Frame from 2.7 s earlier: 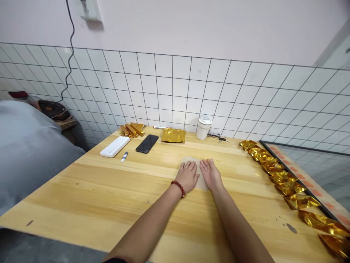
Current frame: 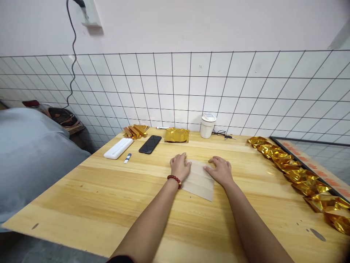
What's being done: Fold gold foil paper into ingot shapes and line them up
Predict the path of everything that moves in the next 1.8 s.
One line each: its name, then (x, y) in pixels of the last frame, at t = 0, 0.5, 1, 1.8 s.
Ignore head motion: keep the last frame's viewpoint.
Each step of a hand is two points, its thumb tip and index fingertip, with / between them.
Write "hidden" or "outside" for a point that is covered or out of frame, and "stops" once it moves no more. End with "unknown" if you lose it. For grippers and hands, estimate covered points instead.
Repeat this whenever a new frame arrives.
beige paper-backed foil sheet: (198, 180) (203, 165) stops
left hand: (189, 163)/(187, 154) (194, 159)/(193, 158) (192, 159)/(187, 151) (196, 169)/(199, 162)
right hand: (206, 166)/(209, 163) (217, 155)/(219, 157) (223, 153)/(226, 151) (211, 154)/(204, 157)

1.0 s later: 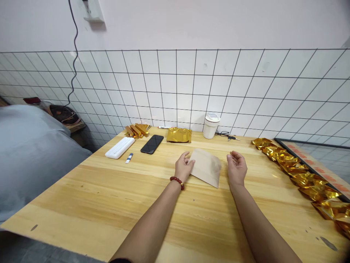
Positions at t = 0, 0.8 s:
left hand: (195, 161)/(190, 152) (199, 171)/(201, 164)
right hand: (227, 155)/(231, 153) (215, 156)/(207, 158)

